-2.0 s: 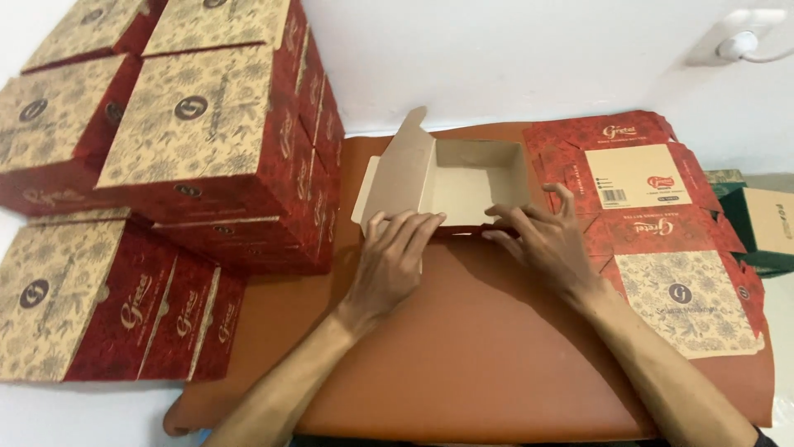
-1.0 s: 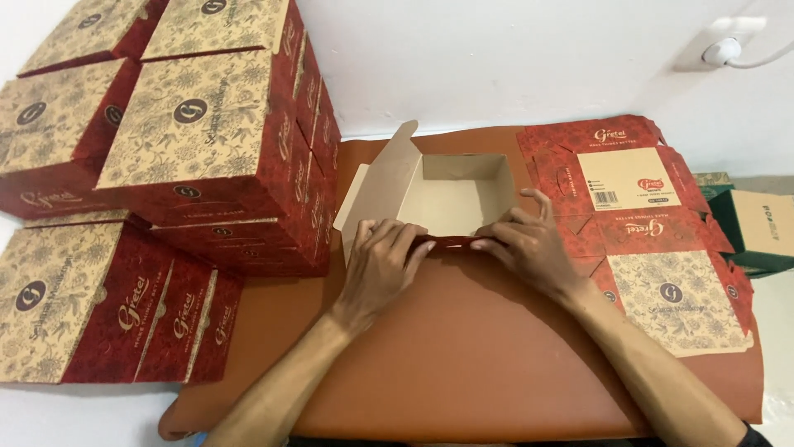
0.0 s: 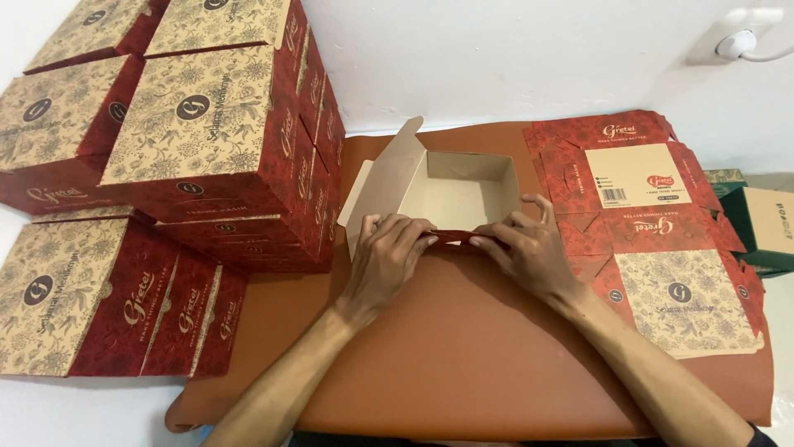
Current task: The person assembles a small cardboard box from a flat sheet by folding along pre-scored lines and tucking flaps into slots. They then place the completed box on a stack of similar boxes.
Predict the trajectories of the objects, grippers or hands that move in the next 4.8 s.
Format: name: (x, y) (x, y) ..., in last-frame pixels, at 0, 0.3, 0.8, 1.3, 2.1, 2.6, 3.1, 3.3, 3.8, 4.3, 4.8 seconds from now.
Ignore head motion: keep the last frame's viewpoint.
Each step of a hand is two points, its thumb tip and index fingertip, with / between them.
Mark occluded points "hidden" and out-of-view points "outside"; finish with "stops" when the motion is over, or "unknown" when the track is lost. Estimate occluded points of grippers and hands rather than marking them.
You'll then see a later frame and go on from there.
red and tan floral cardboard box: (449, 199) (449, 199) (451, 203) (452, 203) (447, 199) (452, 265) (454, 246) (454, 246) (444, 227) (448, 224) (451, 225)
left hand: (434, 237)/(432, 232) (437, 239)/(435, 231) (441, 249)/(452, 238) (437, 247)/(446, 243) (432, 251)/(440, 249) (409, 255)/(411, 255) (388, 219)/(390, 188) (384, 216)/(373, 175) (374, 209)/(359, 179) (392, 216)/(388, 184) (399, 227)/(401, 189)
right hand: (477, 236)/(479, 231) (473, 240)/(475, 236) (463, 249)/(468, 243) (464, 247)/(467, 241) (467, 245)/(467, 240) (515, 225)/(500, 218) (545, 189)/(534, 179) (529, 188)/(519, 182) (535, 193)/(567, 165) (507, 208)/(516, 192) (504, 217)/(522, 177)

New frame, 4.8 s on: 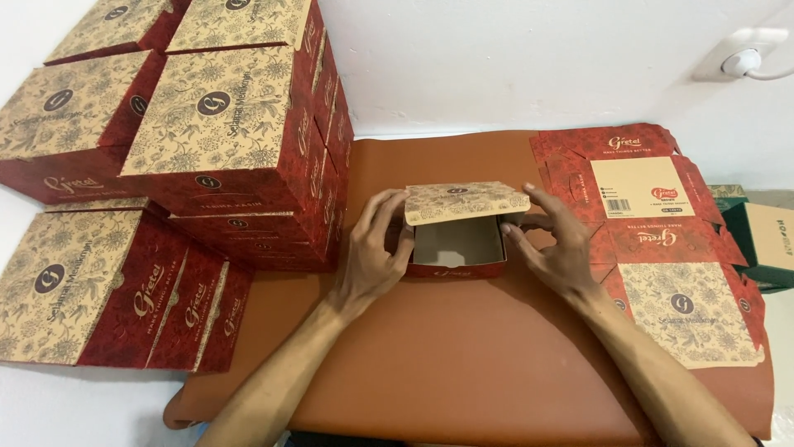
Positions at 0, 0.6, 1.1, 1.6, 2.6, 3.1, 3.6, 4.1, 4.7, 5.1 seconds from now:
red and tan floral cardboard box: (459, 228) (460, 228) (458, 225) (455, 223) (455, 221) (454, 222) (458, 220) (455, 219) (71, 335) outside
left hand: (407, 229)/(411, 192) (407, 243)/(414, 195) (429, 256)/(446, 230) (432, 256)/(447, 242) (436, 270)/(450, 251) (434, 262)/(450, 253) (435, 282)/(412, 186) (446, 286)/(406, 185) outside (84, 343)/outside
right hand: (512, 223)/(531, 184) (513, 226)/(512, 198) (504, 244)/(496, 228) (494, 242)/(490, 236) (477, 261)/(472, 247) (479, 261)/(470, 251) (483, 252)/(477, 244) (513, 229)/(512, 194) (518, 228)/(508, 186) (502, 234)/(496, 195)

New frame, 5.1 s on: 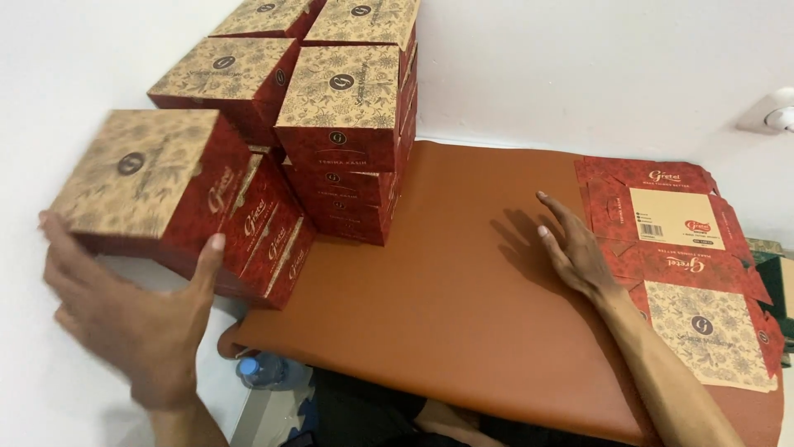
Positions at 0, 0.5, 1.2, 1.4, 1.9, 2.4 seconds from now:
left hand: (223, 232)/(46, 216) (383, 233)/(359, 177) (364, 268)/(341, 249) (360, 263)/(320, 234) (370, 249)/(308, 218) (371, 256)/(307, 223)
right hand: (542, 229)/(540, 196) (532, 231)/(523, 203) (514, 237)/(510, 211) (504, 222)/(506, 205) (437, 105)/(439, 111) (429, 102)/(422, 101)

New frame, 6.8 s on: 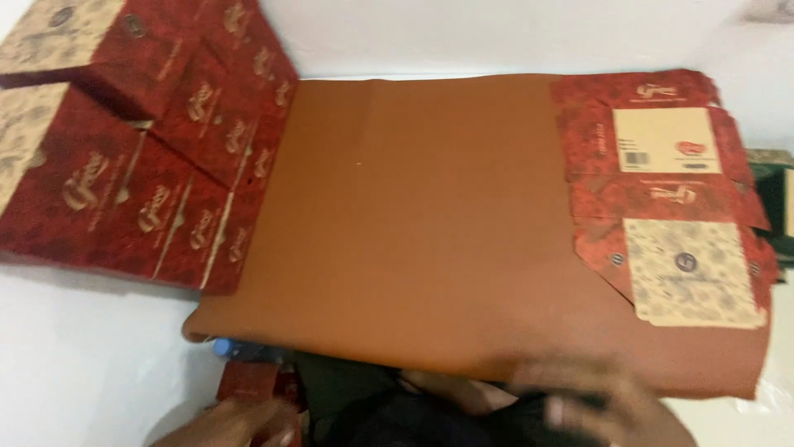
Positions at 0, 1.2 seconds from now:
flat red and tan box sheet: (670, 196) (624, 214)
left hand: (272, 444)/(269, 446) (438, 223)/(442, 205)
right hand: (548, 412)/(516, 382) (560, 299)/(583, 242)

